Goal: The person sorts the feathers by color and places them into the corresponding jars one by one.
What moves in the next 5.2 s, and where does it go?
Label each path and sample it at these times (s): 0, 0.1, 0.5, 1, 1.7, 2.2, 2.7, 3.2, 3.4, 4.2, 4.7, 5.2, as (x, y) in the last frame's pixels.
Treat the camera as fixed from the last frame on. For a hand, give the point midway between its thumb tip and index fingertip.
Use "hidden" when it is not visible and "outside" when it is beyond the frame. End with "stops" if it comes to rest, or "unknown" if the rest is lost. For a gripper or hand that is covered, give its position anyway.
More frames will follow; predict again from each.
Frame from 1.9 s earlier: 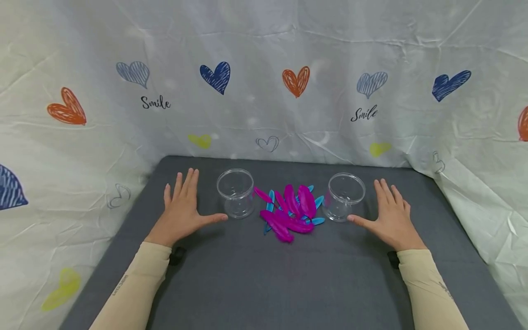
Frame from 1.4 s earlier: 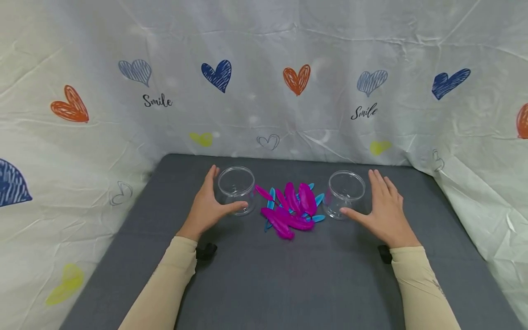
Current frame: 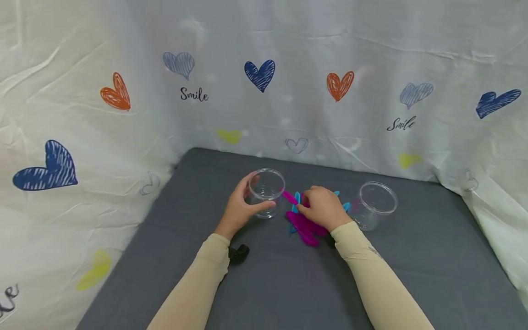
small magenta feather: (290, 198) (290, 198) (291, 198) (291, 197) (291, 196) (289, 196) (296, 183) (300, 170) (290, 172) (270, 186) (266, 190) (271, 201)
right hand: (285, 207) (284, 207) (284, 209) (287, 208) (286, 209) (286, 206) (294, 194) (303, 179) (294, 178) (270, 185) (266, 187) (264, 183)

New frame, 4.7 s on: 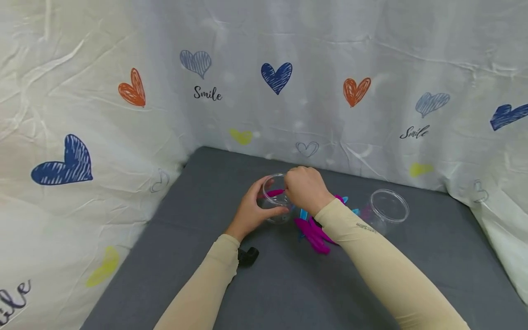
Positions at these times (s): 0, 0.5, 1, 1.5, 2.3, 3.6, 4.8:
small magenta feather: (276, 192) (281, 204) stops
broad magenta feather: (313, 237) (313, 237) (313, 237) (313, 237) (310, 239) (326, 213) (295, 184)
right hand: (277, 190) (276, 185) (314, 203) (316, 242) (314, 250) (334, 226) (302, 184)

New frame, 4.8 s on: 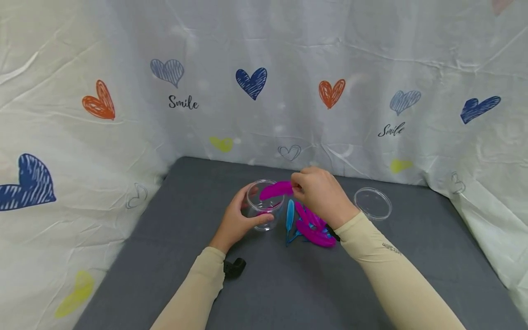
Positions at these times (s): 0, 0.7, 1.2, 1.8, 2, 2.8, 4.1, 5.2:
broad magenta feather: (277, 189) (269, 194) (266, 196) (269, 207) stops
magenta feather: (329, 210) (329, 210) (329, 210) (329, 210) (329, 210) (329, 210) (331, 211) (314, 192)
right hand: (283, 189) (270, 192) (267, 192) (262, 191) (274, 189) (319, 227) (326, 230) (320, 207)

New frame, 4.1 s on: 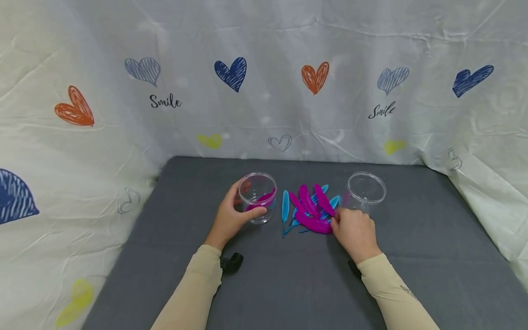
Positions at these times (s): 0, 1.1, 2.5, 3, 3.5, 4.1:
magenta feather: (323, 201) (304, 182) (260, 186) (260, 192) (262, 197) (262, 197)
right hand: (320, 220) (311, 197) (267, 184) (256, 185) (257, 184) (289, 197)

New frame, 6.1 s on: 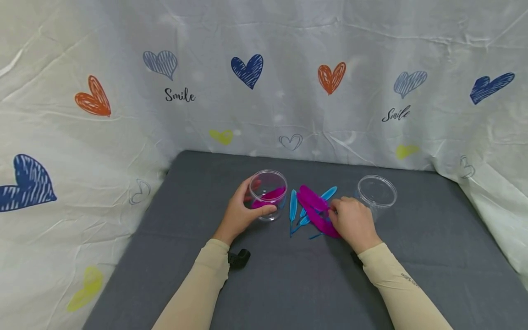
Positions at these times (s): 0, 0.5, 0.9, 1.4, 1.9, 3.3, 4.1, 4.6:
magenta feather: (314, 198) (316, 194) (318, 187) (304, 176) (285, 179) (268, 193) (271, 188) (271, 188)
right hand: (314, 211) (318, 205) (320, 201) (313, 185) (290, 182) (259, 183) (270, 185) (293, 196)

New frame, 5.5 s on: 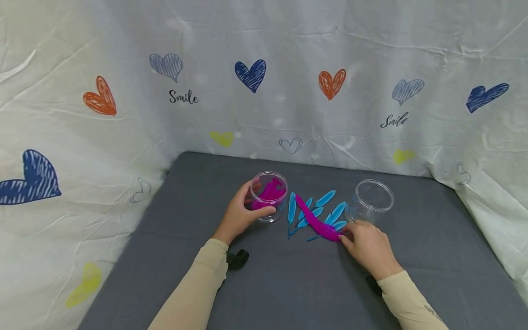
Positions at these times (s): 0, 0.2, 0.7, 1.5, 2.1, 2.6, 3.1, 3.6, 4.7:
wide magenta feather: (325, 230) (325, 230) (325, 230) (323, 228) (320, 219) (312, 190) (295, 179) (277, 181) (268, 192)
right hand: (324, 232) (324, 235) (324, 238) (323, 236) (323, 227) (318, 200) (303, 181) (284, 177) (264, 186)

